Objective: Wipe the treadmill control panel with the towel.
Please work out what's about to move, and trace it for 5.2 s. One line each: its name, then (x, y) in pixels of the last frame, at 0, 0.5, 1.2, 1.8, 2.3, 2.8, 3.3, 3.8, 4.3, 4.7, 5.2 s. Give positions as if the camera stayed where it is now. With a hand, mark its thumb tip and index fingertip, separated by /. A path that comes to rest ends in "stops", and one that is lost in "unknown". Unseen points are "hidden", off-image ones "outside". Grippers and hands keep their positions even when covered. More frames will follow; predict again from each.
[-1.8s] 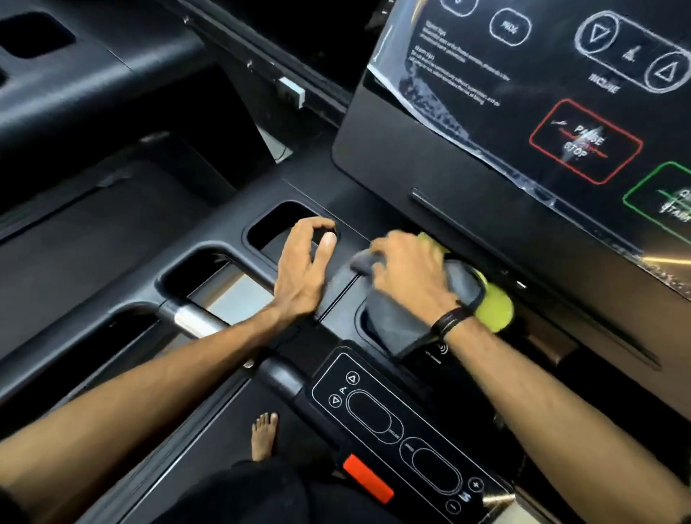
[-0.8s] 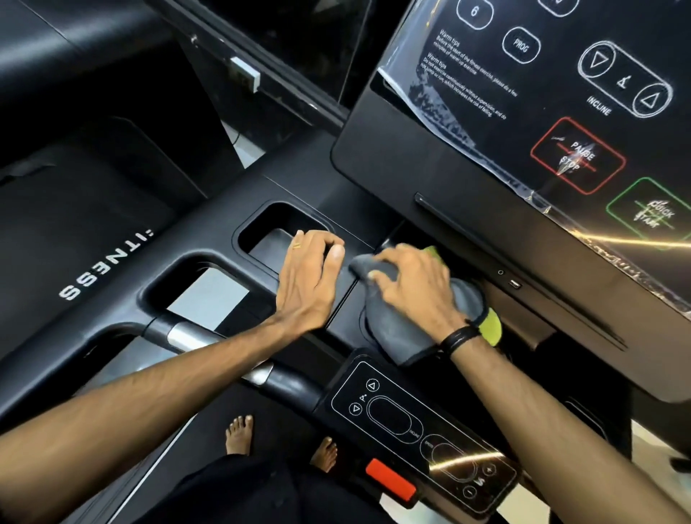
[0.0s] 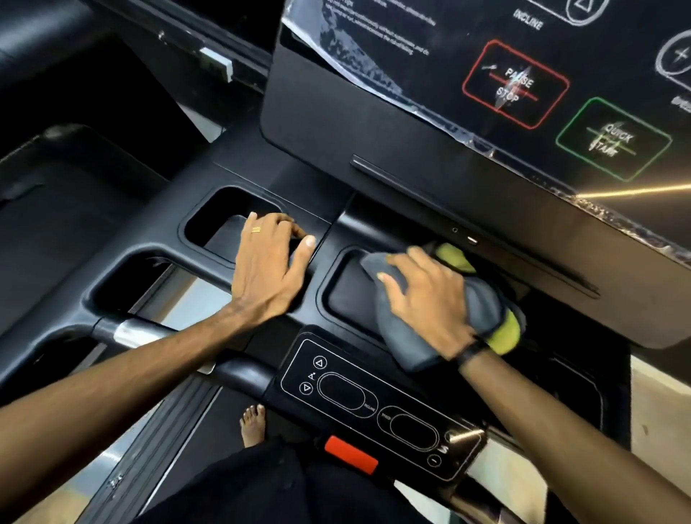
gray and yellow towel: (444, 306) (404, 308) (508, 354) (505, 366) (388, 302) (469, 355) (458, 346) (386, 304) (526, 390) (525, 373) (488, 357)
left hand: (306, 235)/(297, 241) (305, 233)/(297, 241) (299, 237)/(295, 241) (299, 233)/(294, 241) (299, 233)/(294, 239) (303, 234)/(295, 240) (299, 235)/(294, 241) (307, 240)/(298, 237) (317, 248)/(306, 240) stops
right hand: (381, 275)/(388, 267) (345, 301)/(356, 298) (450, 317)/(462, 313) (428, 360)/(438, 351) (316, 308)/(324, 293) (384, 359)/(383, 344) (392, 363)/(385, 349) (326, 326)/(328, 316) (469, 360)/(474, 345) (472, 331)/(481, 322) (411, 331)/(422, 318)

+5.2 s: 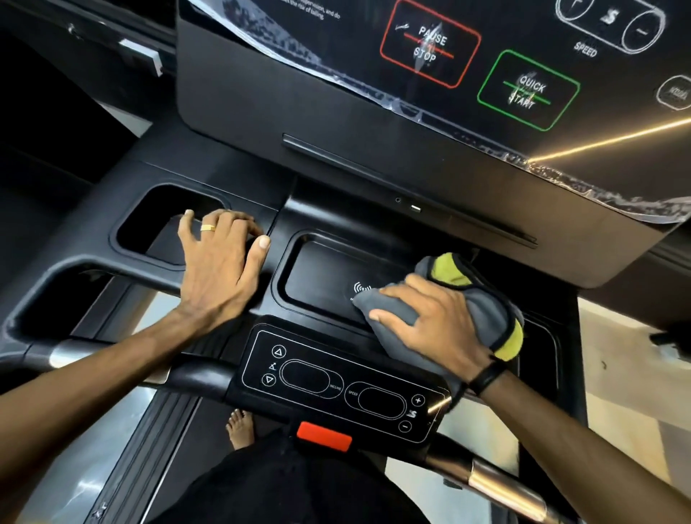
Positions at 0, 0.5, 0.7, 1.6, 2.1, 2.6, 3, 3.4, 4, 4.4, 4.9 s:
gray and yellow towel: (446, 319) (405, 300) (402, 300) (350, 272) (352, 265) (320, 267) (226, 259) (131, 232) (95, 188) (148, 135) (100, 205)
left hand: (259, 235)/(253, 237) (261, 234)/(253, 243) (261, 235)/(253, 243) (255, 228)/(254, 238) (259, 234)/(256, 237) (83, 221)/(89, 223) (12, 212)/(24, 214) outside outside outside outside
right hand: (371, 306)/(381, 292) (335, 296)/(345, 280) (333, 296)/(344, 278) (280, 264)/(293, 244) (275, 267)/(285, 244) (236, 295)/(248, 271) (135, 292)/(150, 266) (29, 248)/(65, 236) (13, 240)/(48, 224) (89, 168)/(122, 148) (32, 220)/(79, 195)

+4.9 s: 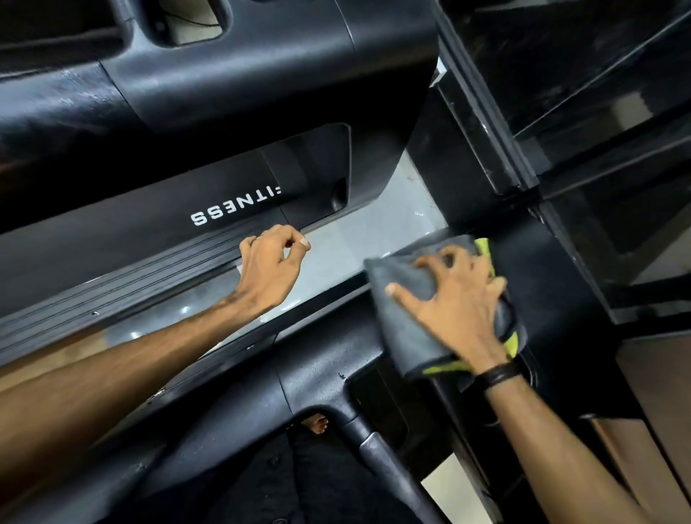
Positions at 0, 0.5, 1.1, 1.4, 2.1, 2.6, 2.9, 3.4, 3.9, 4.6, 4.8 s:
gray and yellow towel: (443, 308) (395, 334) (421, 315) (512, 312) (447, 353) (544, 338) (550, 384) (518, 429) (550, 378) (549, 312) (528, 245)
left hand: (301, 237)/(306, 248) (327, 252)/(330, 263) (345, 254)/(345, 265) (350, 263)/(348, 273) (386, 272)/(388, 277) (398, 294)/(397, 287) (412, 329)/(412, 323) (437, 333)/(431, 322) (457, 289)/(446, 268) (460, 262)/(442, 225) (453, 255)/(432, 219)
right hand: (391, 285)/(418, 270) (339, 331)/(372, 304) (366, 316)/(381, 292) (466, 278)/(493, 268) (403, 319)/(424, 297) (532, 298)/(548, 290) (529, 350)/(550, 332) (484, 396)/(520, 368) (559, 328)/(561, 321) (516, 276)/(543, 264) (478, 221)/(500, 218)

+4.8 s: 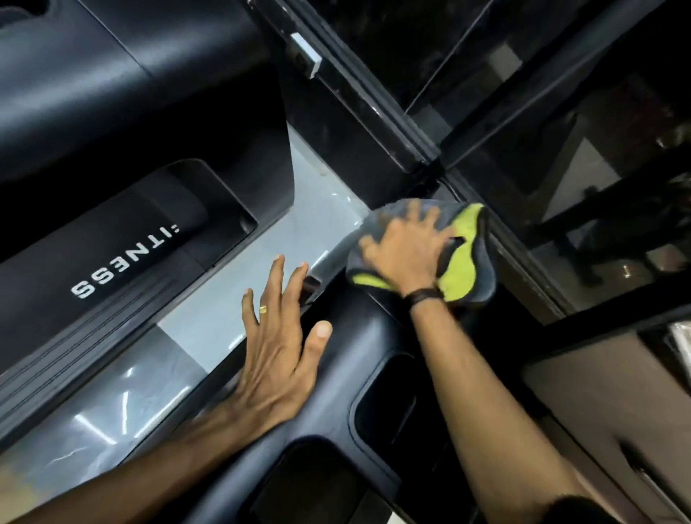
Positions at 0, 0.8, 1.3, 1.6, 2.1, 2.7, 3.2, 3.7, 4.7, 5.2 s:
gray and yellow towel: (424, 251) (343, 324) (376, 326) (407, 312) (410, 280) (348, 353) (335, 337) (386, 284) (429, 256) (353, 293)
left hand: (324, 317)/(303, 266) (222, 263)/(229, 238) (232, 291)/(245, 268) (231, 307)/(244, 284) (253, 300)/(271, 294) (234, 301)/(252, 298) (208, 313)/(234, 309) (187, 315)/(217, 319) (228, 318)/(239, 325) (123, 335)/(135, 343)
right hand: (367, 239)/(391, 227) (281, 344)/(298, 328) (339, 308)/(351, 279) (352, 296)/(374, 272) (342, 276)/(363, 257) (280, 367)/(296, 342) (264, 347)/(287, 327) (307, 295)/(330, 280) (369, 244)/(391, 233) (286, 312)/(308, 294)

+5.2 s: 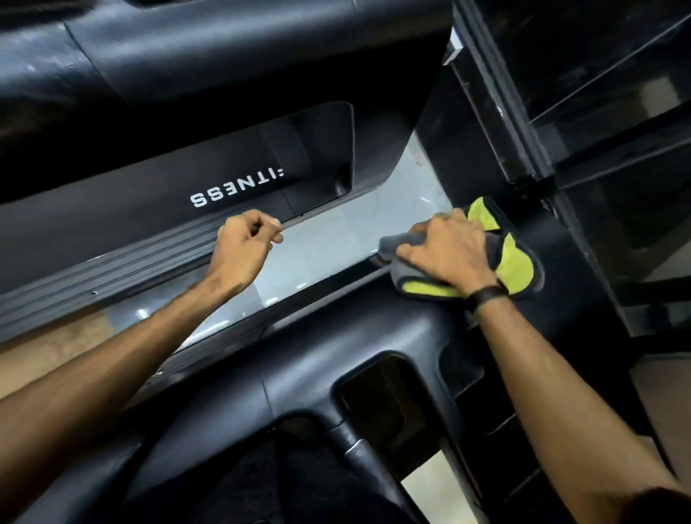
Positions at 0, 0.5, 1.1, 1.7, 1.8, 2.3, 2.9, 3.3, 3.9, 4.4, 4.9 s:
gray and yellow towel: (464, 255) (423, 270) (464, 257) (481, 287) (393, 339) (542, 295) (414, 378) (377, 456) (384, 455) (376, 462) outside
left hand: (272, 224)/(281, 231) (264, 221)/(275, 228) (283, 234)/(293, 241) (315, 251)/(323, 258) (322, 252)/(330, 261) (339, 251)/(347, 264) (354, 276)/(355, 286) (334, 339)/(335, 344) (332, 345)/(333, 349) (344, 356)/(348, 354) (358, 457)/(340, 445)
right hand: (399, 251)/(418, 245) (351, 271)/(372, 263) (384, 252)/(403, 244) (409, 269)/(432, 260) (326, 329)/(346, 313) (491, 264)/(509, 252) (350, 358)/(371, 332) (305, 451)/(358, 406) (324, 441)/(350, 416) (334, 436)/(354, 410) (311, 505)/(422, 465)

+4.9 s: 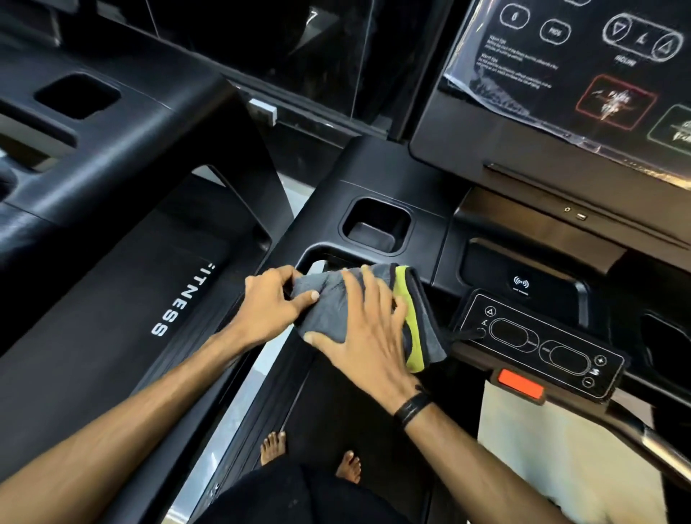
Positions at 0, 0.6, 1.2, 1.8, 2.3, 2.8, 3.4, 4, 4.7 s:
gray and yellow towel: (367, 317) (357, 360) (357, 315) (351, 312) (358, 313) (377, 318) (402, 324) (412, 328) (411, 322)
left hand: (319, 291)/(305, 293) (341, 276)/(333, 276) (298, 263)/(297, 261) (289, 264)/(282, 253) stops
right hand: (310, 332)/(352, 267) (392, 344)/(391, 323) (312, 335)/(332, 281) (311, 318)/(315, 297) (324, 314)/(326, 293) (343, 325)/(346, 303) (361, 334)/(371, 306) (368, 340)/(380, 308) (373, 305)/(379, 277)

